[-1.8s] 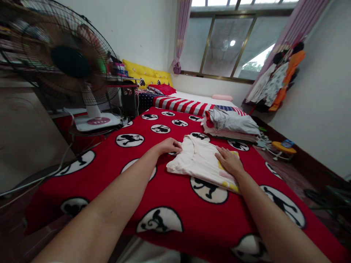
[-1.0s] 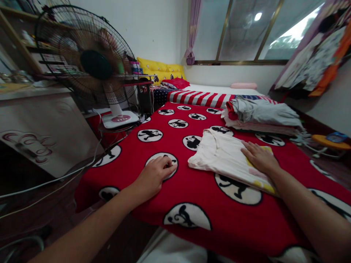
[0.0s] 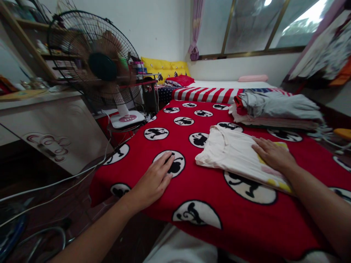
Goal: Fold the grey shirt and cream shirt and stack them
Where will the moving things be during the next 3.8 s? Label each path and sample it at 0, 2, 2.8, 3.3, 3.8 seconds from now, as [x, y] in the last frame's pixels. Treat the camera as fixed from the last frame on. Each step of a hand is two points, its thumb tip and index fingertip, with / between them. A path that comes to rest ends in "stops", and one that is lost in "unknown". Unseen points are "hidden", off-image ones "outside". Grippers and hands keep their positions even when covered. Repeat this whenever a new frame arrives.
left hand: [171, 174]/[177, 157] [151, 141]/[144, 135] [191, 142]/[190, 133] [192, 127]/[193, 124] [195, 133]/[197, 134]

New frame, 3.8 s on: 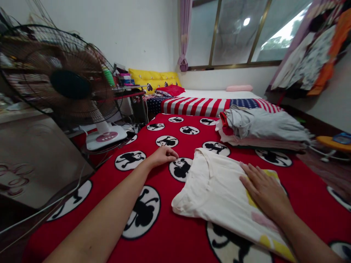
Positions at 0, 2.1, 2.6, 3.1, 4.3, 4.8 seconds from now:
cream shirt with yellow print: [228, 194] [228, 194] [228, 194] [228, 194] [223, 192] [228, 145]
left hand: [177, 159]/[180, 159] [169, 149]/[169, 149] [140, 137]/[140, 136] [160, 141]/[154, 128] [203, 149]/[202, 146] [193, 144]/[194, 143]

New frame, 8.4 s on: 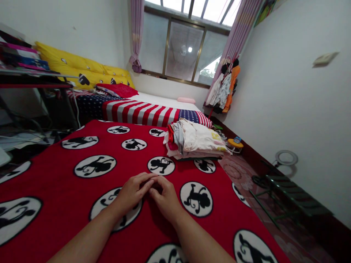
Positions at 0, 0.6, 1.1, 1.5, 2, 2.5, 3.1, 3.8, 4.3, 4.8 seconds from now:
cream shirt with yellow print: [202, 139] [202, 139] [202, 139] [202, 139] [202, 139] [202, 139] [202, 139] [199, 136] [186, 48] [63, 207]
left hand: [154, 180]/[159, 177] [154, 181]/[159, 177] [154, 180]/[159, 177] [154, 180]/[159, 177] [154, 180]/[158, 177] [154, 181]/[159, 177] [147, 170]/[153, 171] [148, 172]/[153, 172] [110, 148]/[114, 142] [9, 116]/[27, 102]
right hand: [152, 190]/[147, 183] [152, 190]/[147, 185] [152, 190]/[147, 185] [152, 190]/[147, 185] [152, 190]/[147, 185] [152, 190]/[147, 185] [163, 170]/[161, 163] [201, 138]/[200, 138] [222, 55]/[207, 54] [119, 124]/[125, 125]

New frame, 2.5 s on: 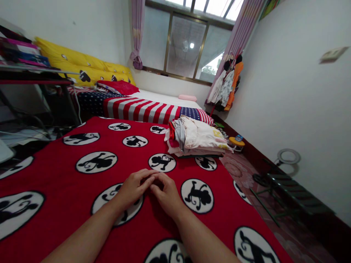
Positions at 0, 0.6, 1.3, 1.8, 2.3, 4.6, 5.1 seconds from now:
cream shirt with yellow print: [203, 135] [203, 135] [202, 133] [193, 46] [98, 187] hidden hidden
grey shirt: [179, 131] [179, 131] [179, 131] [179, 131] [179, 131] hidden [110, 153]
red patterned garment: [172, 131] [172, 131] [172, 131] [172, 131] hidden [188, 131] [136, 126]
left hand: [156, 177]/[160, 174] [148, 167]/[154, 168] [149, 168]/[154, 168] [111, 144]/[115, 138] [6, 107]/[25, 94] unknown
right hand: [153, 186]/[148, 181] [164, 167]/[162, 159] [203, 135]/[202, 136] [227, 46]/[211, 46] [119, 118]/[126, 119] [197, 145]/[195, 138] [118, 145]/[111, 140]

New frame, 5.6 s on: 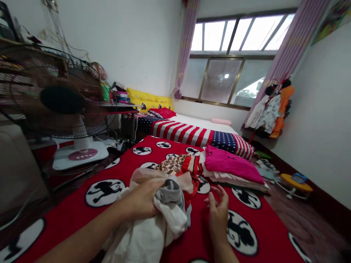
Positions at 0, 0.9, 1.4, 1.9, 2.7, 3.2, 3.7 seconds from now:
cream shirt with yellow print: [145, 230] [153, 145] stops
grey shirt: [171, 194] [166, 159] [152, 162] [152, 162] [152, 162] [152, 162] hidden
red patterned garment: [180, 167] [169, 145] [171, 144] [171, 144] hidden hidden hidden
magenta shirt: [231, 164] [231, 164] [231, 164] [227, 161] [231, 144] [203, 170] [185, 222]
left hand: [165, 205]/[170, 194] [155, 167]/[158, 158] [190, 190]/[188, 176] [190, 198]/[191, 187] [186, 189]/[189, 182] [147, 139]/[148, 135] [177, 160]/[176, 146]
right hand: [211, 189]/[217, 184] [211, 191]/[212, 189] [211, 192]/[212, 190] [221, 163]/[217, 159] [257, 126]/[250, 123] [235, 140]/[234, 147] unknown

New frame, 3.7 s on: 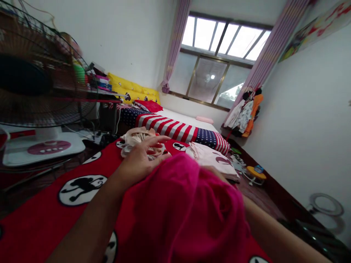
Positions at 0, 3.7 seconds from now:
magenta shirt: [184, 208] [142, 209]
left hand: [172, 154]/[170, 140] [158, 163]/[172, 163]

